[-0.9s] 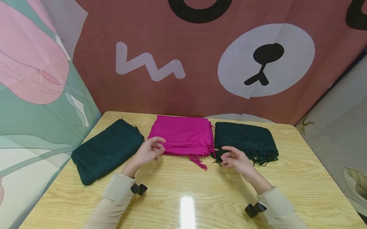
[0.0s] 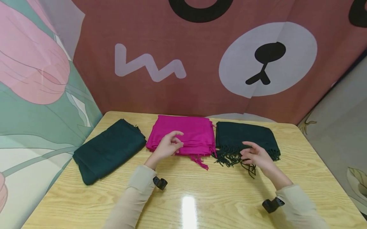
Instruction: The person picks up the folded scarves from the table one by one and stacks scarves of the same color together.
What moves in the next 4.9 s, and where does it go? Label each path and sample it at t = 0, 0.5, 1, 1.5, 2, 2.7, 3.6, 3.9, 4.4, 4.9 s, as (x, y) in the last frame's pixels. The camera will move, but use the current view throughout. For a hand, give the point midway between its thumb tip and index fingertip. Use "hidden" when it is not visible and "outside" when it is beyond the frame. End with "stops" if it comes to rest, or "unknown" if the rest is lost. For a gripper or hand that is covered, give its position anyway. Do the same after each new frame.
left hand: (185, 139) (196, 135) (205, 130) (212, 128) (219, 130) (222, 134) (226, 136) (226, 137) stops
right hand: (244, 146) (255, 143) (261, 139) (269, 136) (276, 136) (279, 136) (279, 139) stops

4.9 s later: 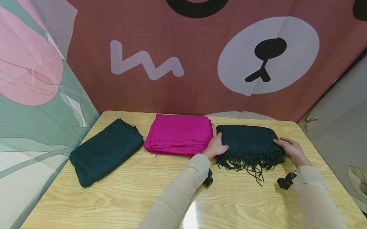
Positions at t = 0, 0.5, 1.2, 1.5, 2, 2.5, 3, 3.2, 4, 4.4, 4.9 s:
dark green fringed scarf: (249, 143) (249, 143) (249, 145) (248, 145) (248, 146) (250, 146) (251, 147) (253, 147) (256, 146) stops
left hand: (226, 139) (226, 136) (231, 137) (231, 138) (231, 139) (231, 139) (233, 140) (233, 139) stops
right hand: (281, 138) (278, 136) (274, 137) (272, 137) (270, 140) (274, 138) (277, 137) (279, 137) (283, 137) (284, 139) (286, 140)

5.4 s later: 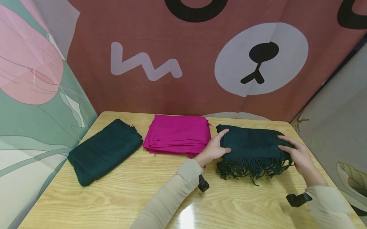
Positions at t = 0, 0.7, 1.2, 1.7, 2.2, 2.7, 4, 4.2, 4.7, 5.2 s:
dark green fringed scarf: (253, 148) (254, 149) (255, 151) (255, 154) (255, 156) (255, 158) (251, 164) (249, 164) (244, 167) (240, 168)
left hand: (232, 139) (231, 141) (232, 142) (232, 144) (231, 146) (231, 147) (223, 153) (222, 154) (219, 157) (213, 159)
right hand: (282, 140) (281, 140) (284, 141) (286, 144) (287, 146) (289, 148) (284, 154) (283, 155) (278, 158) (274, 160)

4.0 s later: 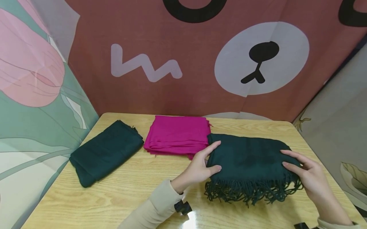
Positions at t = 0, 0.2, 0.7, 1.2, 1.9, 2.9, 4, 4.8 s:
dark green fringed scarf: (251, 164) (249, 165) (245, 168) (240, 168) (230, 171) (217, 173) (206, 181) (204, 185)
left hand: (223, 154) (222, 155) (219, 158) (213, 160) (203, 163) (189, 165) (182, 173) (182, 176)
right hand: (285, 154) (284, 156) (279, 159) (275, 160) (265, 164) (250, 168) (238, 177) (235, 182)

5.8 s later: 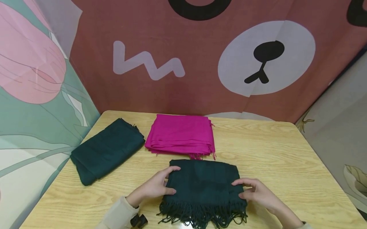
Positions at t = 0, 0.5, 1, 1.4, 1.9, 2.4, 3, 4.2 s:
left hand: (181, 180) (179, 184) (174, 182) (169, 181) (161, 172) (149, 167) (138, 163) (115, 158)
right hand: (238, 189) (237, 191) (242, 191) (242, 185) (230, 172) (219, 161) (206, 150) (181, 138)

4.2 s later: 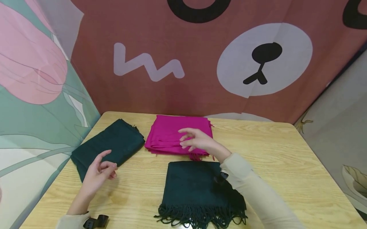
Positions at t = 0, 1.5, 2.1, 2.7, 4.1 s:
left hand: (115, 158) (91, 152) (80, 158) (77, 163) (77, 160)
right hand: (180, 139) (159, 125) (147, 130) (141, 133) (138, 142)

